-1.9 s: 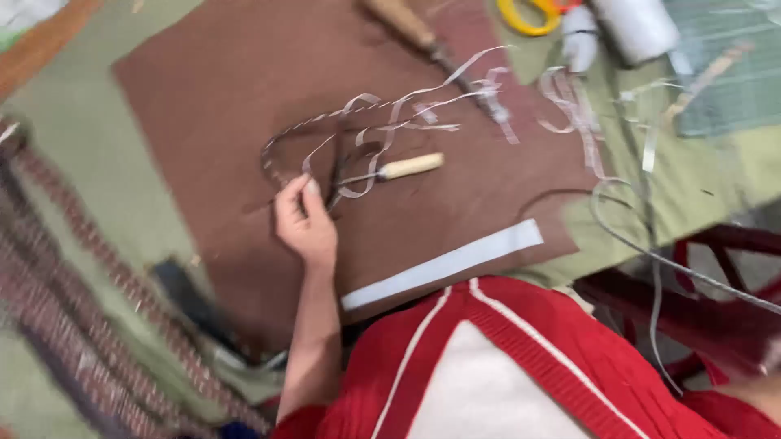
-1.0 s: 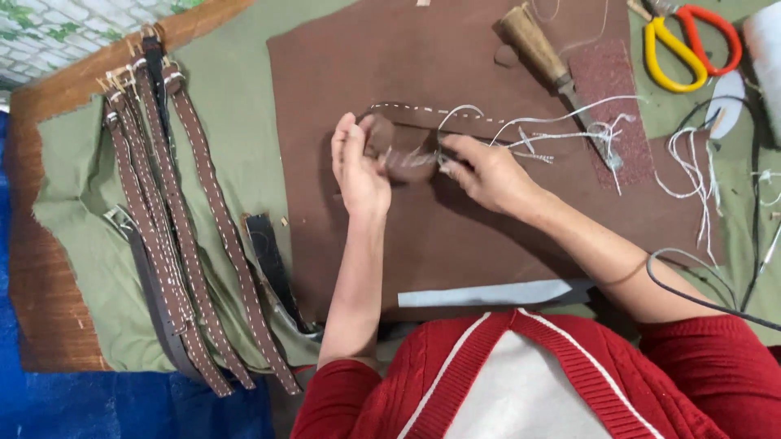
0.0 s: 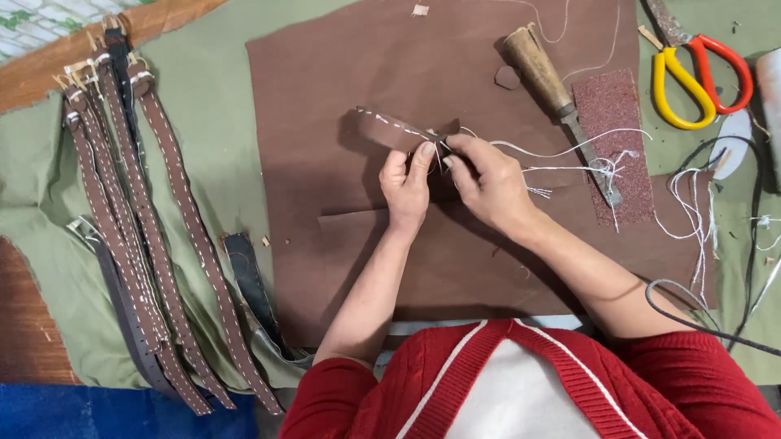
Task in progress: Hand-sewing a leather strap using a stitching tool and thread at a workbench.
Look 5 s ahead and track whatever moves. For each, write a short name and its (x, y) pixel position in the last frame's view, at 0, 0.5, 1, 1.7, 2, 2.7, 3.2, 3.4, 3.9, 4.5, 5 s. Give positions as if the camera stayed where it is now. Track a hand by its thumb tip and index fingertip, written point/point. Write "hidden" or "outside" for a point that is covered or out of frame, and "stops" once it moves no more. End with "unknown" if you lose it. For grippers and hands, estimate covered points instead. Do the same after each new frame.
brown leather strap with white stitching: (397, 132) (389, 152) (395, 153) (395, 154) (395, 154) (391, 165) (394, 185) (406, 181) (402, 183) (406, 182) (399, 163)
stitching awl with pale wooden handle: (448, 201) (454, 207) (454, 207) (454, 207) (453, 200) (458, 182) (443, 199) (443, 201) (439, 201) (436, 203) (448, 207)
left hand: (430, 151)/(423, 142) (439, 149)/(432, 135) (443, 151)/(435, 138) (438, 148)/(432, 143) (435, 149)/(427, 144) (410, 215)/(415, 204) (387, 169)/(395, 150) (398, 175)/(407, 168) (390, 169)/(392, 164) (398, 170)/(400, 165) (383, 155)/(387, 158)
right hand: (450, 160)/(446, 140) (452, 156)/(452, 146) (452, 158)/(459, 155) (480, 146)/(486, 147) (440, 198)/(448, 174) (450, 193)/(459, 168) (437, 206)/(442, 183) (434, 210)/(439, 185) (435, 209)/(435, 184) (430, 211)/(430, 190) (449, 193)/(433, 189)

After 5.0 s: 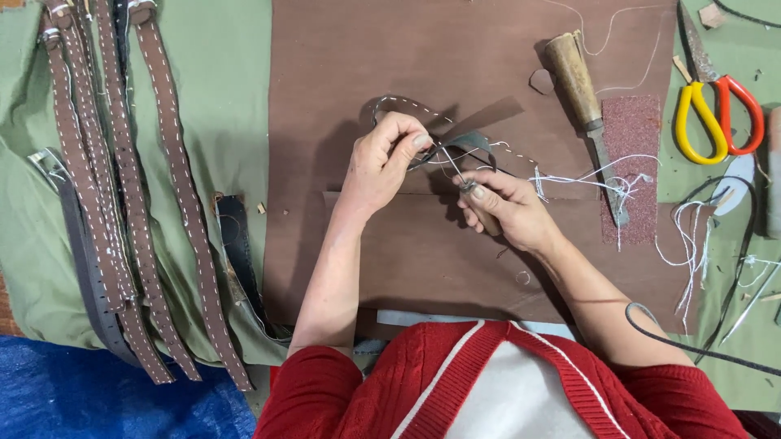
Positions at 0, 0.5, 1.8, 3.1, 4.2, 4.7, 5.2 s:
brown leather strap with white stitching: (437, 148) (428, 163) (431, 145) (442, 133) (449, 137) (453, 142) (453, 145)
stitching awl with pale wooden handle: (476, 201) (469, 199) (479, 201) (483, 176) (490, 190) (488, 189) (484, 184)
left hand: (423, 136)/(425, 141) (406, 124)/(410, 124) (432, 152)/(434, 142) (444, 152)/(437, 137) (450, 141)/(451, 132) (455, 143)/(456, 137) (454, 146)/(457, 139)
right hand: (474, 188)/(457, 180) (473, 194)/(456, 187) (482, 187)/(463, 176) (476, 184)/(481, 158) (492, 176)/(479, 182) (488, 182)/(477, 177) (473, 192)/(480, 167)

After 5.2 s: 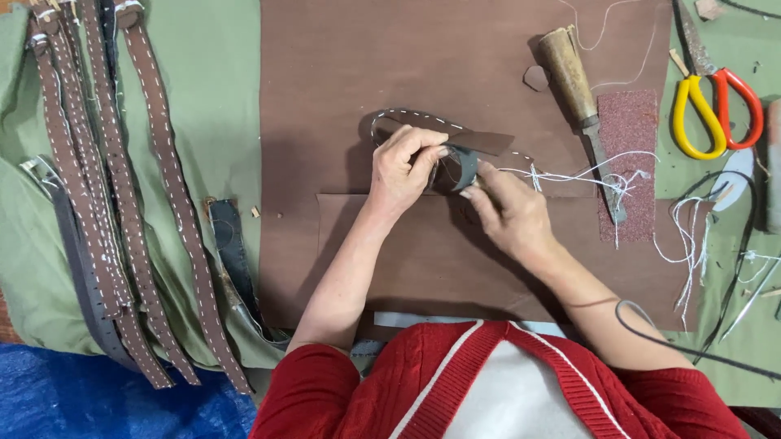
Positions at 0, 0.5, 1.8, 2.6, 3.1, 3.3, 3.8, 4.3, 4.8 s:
brown leather strap with white stitching: (444, 144) (443, 145) (439, 137) (437, 154) (439, 150) (441, 136) (442, 131) stops
stitching awl with pale wooden handle: (476, 183) (485, 185) (493, 183) (481, 194) (485, 196) (484, 188) (481, 182) (477, 180) (473, 182)
left hand: (446, 145)/(448, 138) (448, 148)/(448, 135) (427, 137)/(430, 134) (426, 154)/(428, 156) (434, 154)/(441, 156) (432, 139)/(438, 141) (454, 154)/(436, 144) (442, 133)/(437, 132) (442, 134)/(437, 143)
right hand: (466, 191)/(472, 165) (485, 174)/(475, 169) (498, 169)/(482, 170) (478, 187)/(465, 186) (486, 187)/(469, 186) (490, 177)/(471, 172) (486, 173)/(471, 165) (480, 173)/(466, 166) (479, 175)/(466, 175)

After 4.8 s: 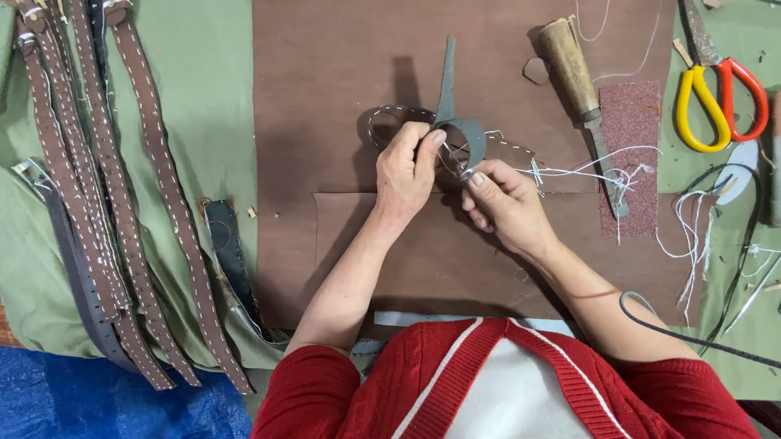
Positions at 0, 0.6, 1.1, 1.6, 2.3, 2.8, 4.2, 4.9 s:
brown leather strap with white stitching: (439, 124) (435, 125) (433, 124) (436, 126) (450, 120) (456, 123) (463, 126) (460, 119)
stitching awl with pale wooden handle: (471, 180) (467, 180) (474, 182) (474, 181) (489, 182) (493, 187) stops
left hand: (440, 132)/(434, 142) (431, 132)/(428, 145) (429, 131)/(427, 143) (430, 132)/(427, 142) (455, 127)/(450, 142) (461, 131)/(455, 144) (466, 144)/(457, 121) (467, 143)/(482, 128)
right hand: (477, 173)/(464, 173) (459, 192)/(467, 164) (483, 173)/(468, 173) (466, 191)/(469, 165) (470, 195)/(479, 162) (476, 196)/(479, 177) (503, 181)/(500, 182) (485, 197)/(496, 171)

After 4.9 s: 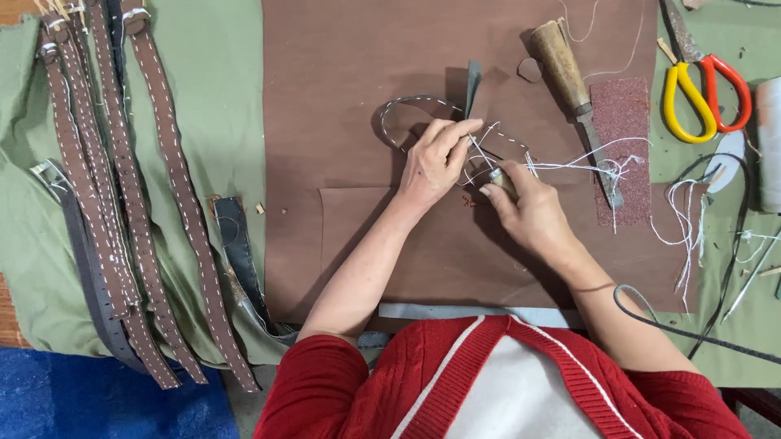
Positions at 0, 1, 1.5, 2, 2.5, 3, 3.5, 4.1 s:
brown leather strap with white stitching: (461, 115) (460, 117) (462, 121) (469, 132) stops
stitching awl with pale wooden handle: (499, 180) (509, 195) (504, 187) (516, 208) (500, 197) (515, 210) stops
left hand: (468, 137)/(482, 122) (466, 141)/(487, 138) (474, 142)/(492, 136) (481, 149)/(496, 141) (475, 152)/(493, 140) (474, 151)/(490, 136) (479, 156)/(489, 140) (469, 158)/(487, 139)
right hand: (486, 190)/(496, 165) (513, 175)/(502, 195) (490, 197)/(500, 173) (506, 193)/(503, 188) (489, 207)/(496, 185) (501, 198)/(503, 190) (511, 189)/(500, 195) (511, 190)/(496, 195)

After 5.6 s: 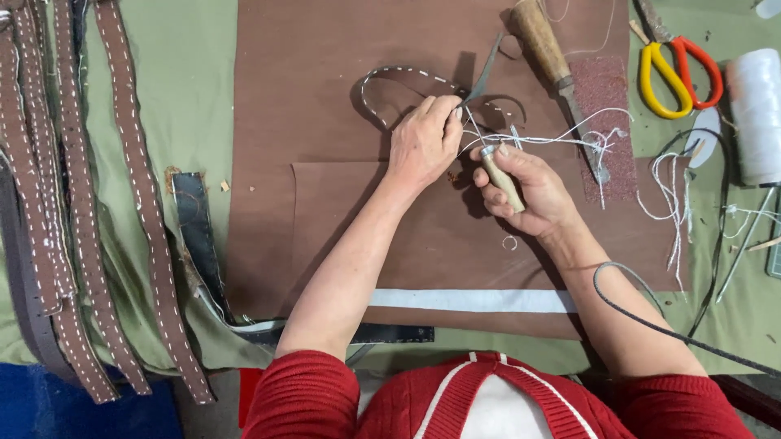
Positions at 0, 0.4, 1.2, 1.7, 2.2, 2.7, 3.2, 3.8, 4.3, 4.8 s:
brown leather strap with white stitching: (461, 95) (465, 96) (435, 89) (434, 89) (437, 90) (436, 92) (436, 92) (439, 94) (437, 96) (438, 80)
stitching awl with pale wooden handle: (498, 173) (501, 179) (494, 161) (486, 167) (498, 181) (492, 175) (501, 184) (496, 192) (501, 174) (495, 181)
left hand: (454, 113)/(460, 103) (455, 124)/(478, 117) (456, 122)/(476, 106) (459, 121)/(474, 105) (463, 122)/(476, 110) (464, 123)/(476, 111) (468, 124)/(479, 110) (464, 127)/(477, 115) (468, 128)/(480, 115) (470, 111)/(485, 95)
right hand: (499, 151)/(478, 155) (497, 155)/(485, 158) (481, 168)/(489, 143) (486, 162)/(479, 160) (500, 154)/(488, 177) (479, 181)/(478, 165) (501, 165)/(486, 160) (499, 164)/(478, 180) (492, 182)/(502, 167) (477, 169)/(479, 167)

